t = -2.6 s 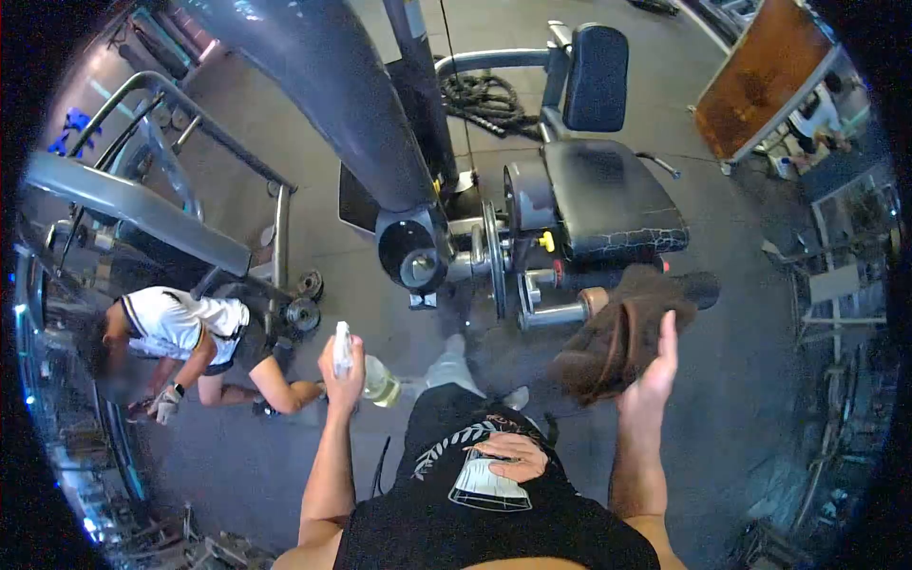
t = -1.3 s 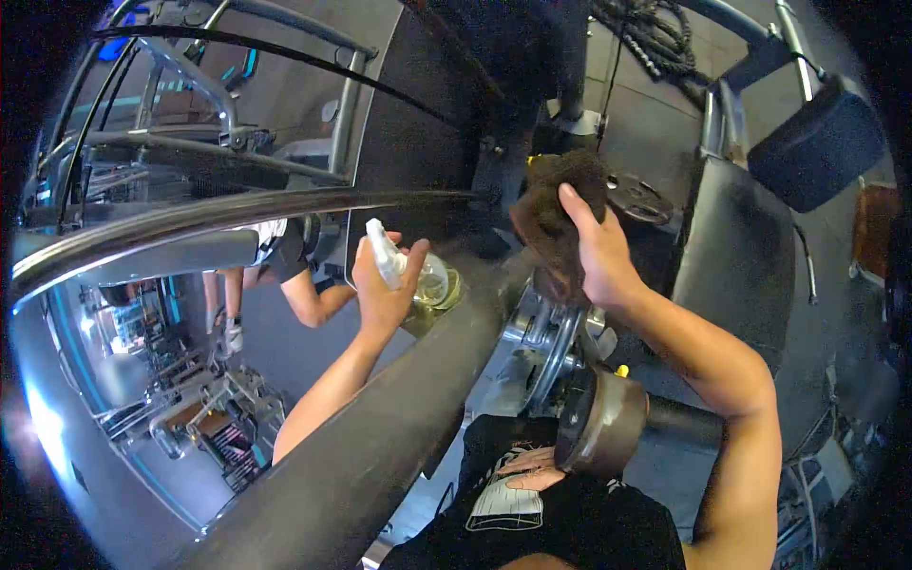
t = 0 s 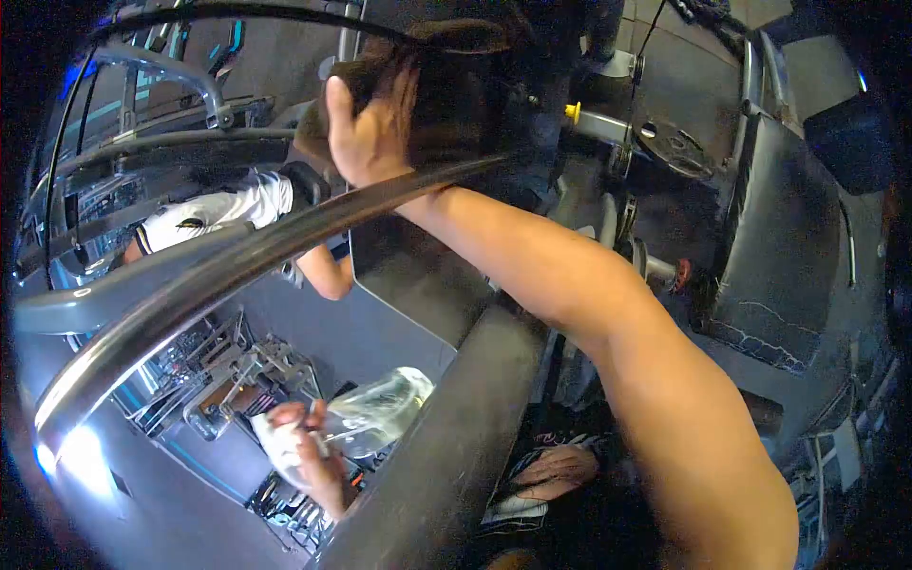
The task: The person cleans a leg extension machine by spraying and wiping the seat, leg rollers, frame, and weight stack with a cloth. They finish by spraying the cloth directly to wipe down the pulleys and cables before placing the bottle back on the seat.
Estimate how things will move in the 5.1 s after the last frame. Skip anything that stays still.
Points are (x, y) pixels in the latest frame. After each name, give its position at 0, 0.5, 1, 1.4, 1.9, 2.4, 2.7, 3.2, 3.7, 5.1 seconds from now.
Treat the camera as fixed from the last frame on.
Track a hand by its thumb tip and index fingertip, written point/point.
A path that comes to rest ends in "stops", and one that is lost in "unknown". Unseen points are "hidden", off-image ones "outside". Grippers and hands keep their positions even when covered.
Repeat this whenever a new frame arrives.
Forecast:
spray bottle with white trigger: (349, 422) (368, 434) (371, 435) (374, 434) (380, 425) (372, 427) (367, 425) (370, 423) (369, 422) hidden
brown cleaning cloth: (406, 100) (432, 263) (460, 284) (412, 201) (449, 278) (457, 225) (452, 181) (383, 44) (433, 141) (365, 339)
left hand: (297, 433)/(273, 410) (374, 424)/(360, 414) (381, 423)/(363, 419) (377, 422)/(363, 414) (381, 414)/(374, 407) (383, 408)/(377, 403) (383, 404)/(378, 398) (387, 398)/(381, 392) (390, 398)/(383, 391) (393, 401)/(372, 387)
right hand: (334, 99)/(380, 64) (380, 294)/(407, 285) (425, 331)/(433, 323) (335, 173)/(343, 181) (399, 327)/(423, 294) (416, 219)/(419, 221) (411, 190)/(406, 199) (321, 120)/(337, 79) (391, 120)/(381, 139) (338, 340)/(352, 327)

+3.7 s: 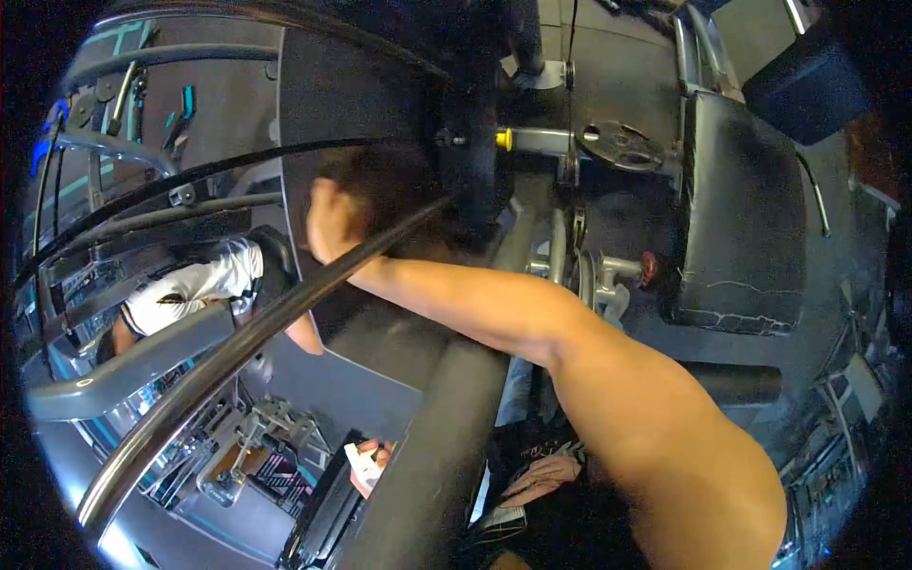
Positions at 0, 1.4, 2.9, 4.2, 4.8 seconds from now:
spray bottle with white trigger: (366, 466) hidden (746, 453) (820, 450) (796, 454)
brown cleaning cloth: (373, 199) (340, 395) (835, 478) hidden hidden
left hand: (381, 442)/(374, 436) (384, 444)/(364, 434) (760, 442)/(761, 432) (818, 449)/(818, 448) (794, 453)/(792, 451)
right hand: (331, 188)/(327, 205) (315, 400)/(327, 386) unknown

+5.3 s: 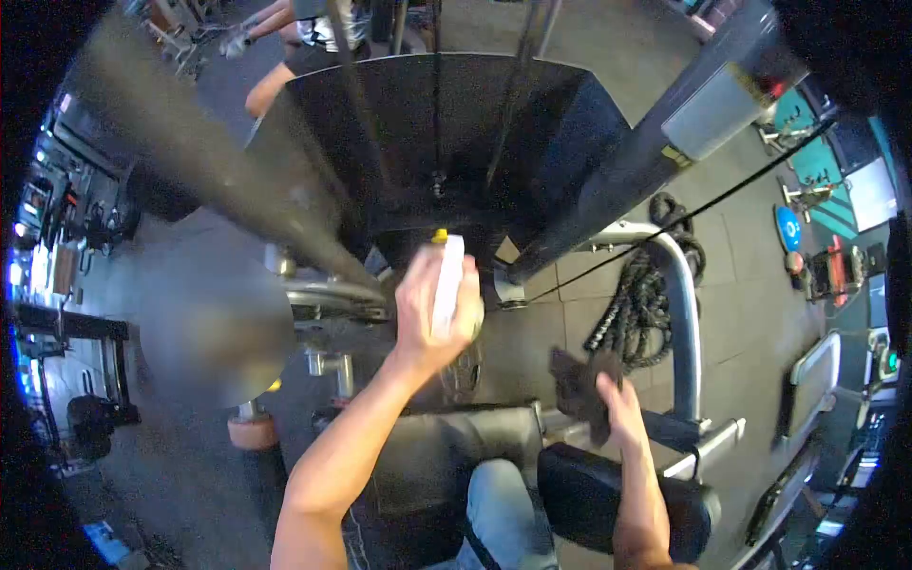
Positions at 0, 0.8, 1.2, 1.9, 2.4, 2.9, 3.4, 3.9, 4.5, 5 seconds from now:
spray bottle with white trigger: (455, 296) (469, 157) (439, 322) (456, 327) (454, 324) (457, 331) (453, 323) (455, 323) (496, 233) (509, 191)
brown cleaning cloth: (584, 388) (580, 343) (480, 127) (515, 91) (463, 107) (442, 116) (495, 87) (463, 150) (575, 339) (571, 314)
left hand: (469, 279)/(468, 272) (483, 140)/(479, 139) (445, 315)/(441, 317) (469, 318)/(464, 315) (469, 316)/(464, 313) (469, 322)/(466, 321) (466, 316)/(463, 316) (467, 319)/(464, 315) (509, 221)/(506, 219) (524, 179)/(518, 182)
right hand: (613, 380)/(607, 375) (613, 349)/(593, 338) (466, 143)/(471, 127) (489, 83)/(484, 77) (462, 85)/(445, 83) (453, 101)/(443, 106) (466, 79)/(481, 72) (455, 163)/(455, 159) (614, 342)/(603, 323) (615, 333)/(609, 313)

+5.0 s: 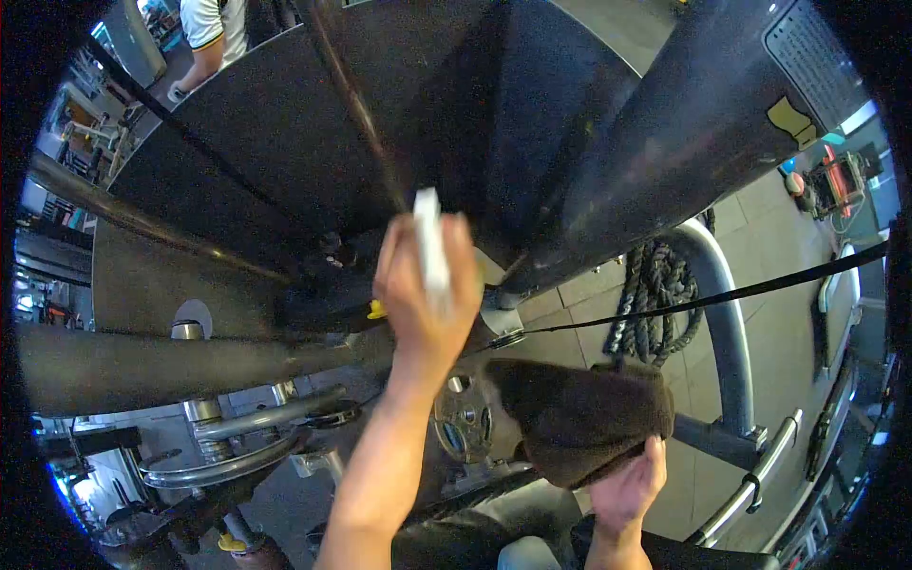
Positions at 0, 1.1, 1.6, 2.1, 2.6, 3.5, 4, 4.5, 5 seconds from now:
spray bottle with white trigger: (435, 264) (474, 454) (471, 454) (469, 452) (467, 452) (468, 452) (468, 453) (434, 449) (503, 215)
brown cleaning cloth: (587, 418) (464, 159) (543, 79) (554, 108) (554, 153) (580, 97) (553, 151) (528, 259) (557, 499)
left hand: (456, 232)/(448, 238) (489, 447)/(482, 446) (487, 446)/(480, 447) (483, 445)/(478, 446) (484, 445)/(477, 445) (484, 444)/(477, 444) (483, 444)/(477, 443) (447, 439)/(441, 433) (570, 137)/(537, 157)
right hand: (657, 438)/(645, 402) (441, 153)/(444, 145) (426, 42)/(451, 21) (493, 116)/(503, 108) (504, 171)/(516, 149) (494, 81)/(518, 66) (487, 132)/(522, 119) (548, 281)/(542, 292) (617, 496)/(603, 476)

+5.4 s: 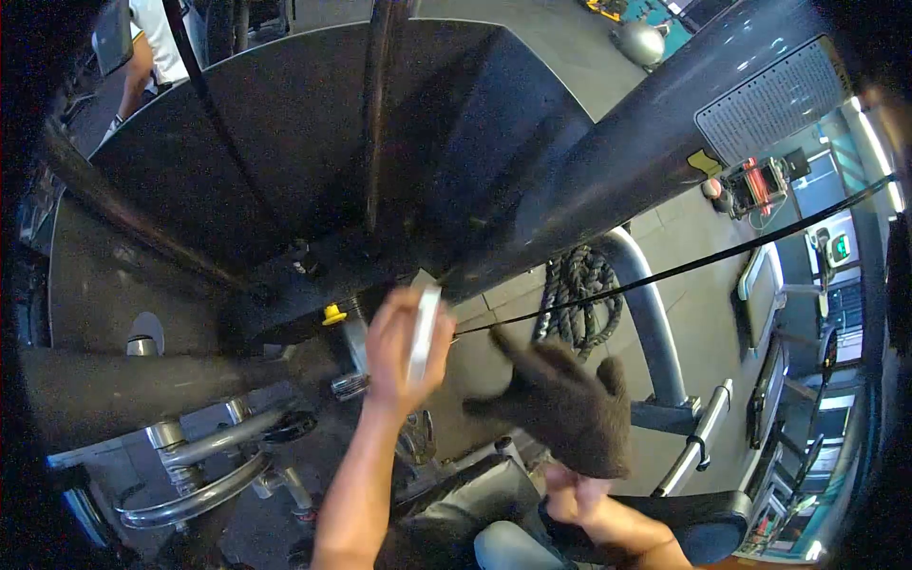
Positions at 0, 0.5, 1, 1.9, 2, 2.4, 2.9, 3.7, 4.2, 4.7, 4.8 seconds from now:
spray bottle with white trigger: (423, 342) (433, 454) (438, 451) (441, 450) (441, 450) stops
brown cleaning cloth: (563, 403) (515, 155) (539, 130) (508, 96) (532, 69) (547, 96) (481, 180) (460, 235) (489, 193) (480, 228) (509, 262)
left hand: (449, 321)/(439, 317) (448, 448)/(441, 444) (455, 444)/(450, 440) (458, 440)/(451, 438) (459, 440)/(452, 438) (459, 440)/(452, 438) (457, 441)/(452, 438) (458, 438)/(450, 436) stops
right hand: (545, 466)/(558, 415) (493, 122)/(481, 128) (512, 124)/(524, 127) (476, 92)/(503, 53) (496, 28)/outside (470, 73)/(495, 39) (436, 190)/(453, 159) (440, 241)/(445, 235) (453, 199)/(453, 187) (515, 235)/(526, 203) (582, 279)/(620, 264)

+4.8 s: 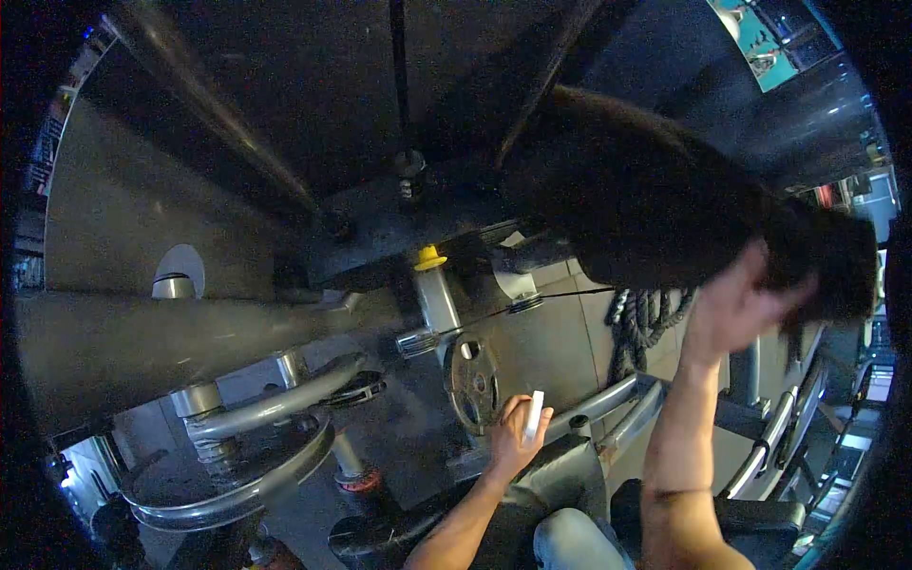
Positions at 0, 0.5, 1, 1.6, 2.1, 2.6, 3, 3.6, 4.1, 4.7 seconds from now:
spray bottle with white trigger: (532, 419) (400, 391) (367, 390) (372, 437) (462, 348) (454, 427) (446, 430) (465, 425) stops
brown cleaning cloth: (684, 214) (615, 407) (502, 321) (518, 370) (104, 324) (171, 243) (176, 168) (120, 203) (257, 187) (206, 265)
left hand: (550, 412)/(538, 408) (412, 359)/(403, 359) (354, 377)/(351, 371) (329, 469)/(347, 429) (483, 395)/(469, 385) (515, 391)/(503, 380) (515, 405)/(504, 392) (526, 419)/(517, 402) (529, 419)/(520, 400) (528, 408)/(520, 387)
right hand: (764, 245)/(794, 237) (664, 387)/(637, 366) (566, 366)/(544, 324) (606, 388)/(563, 327) (117, 446)/(79, 322) (124, 244)/(131, 210) (136, 206)/(150, 170) (141, 202)/(142, 157) (193, 147)/(202, 140) (184, 256)/(177, 247)

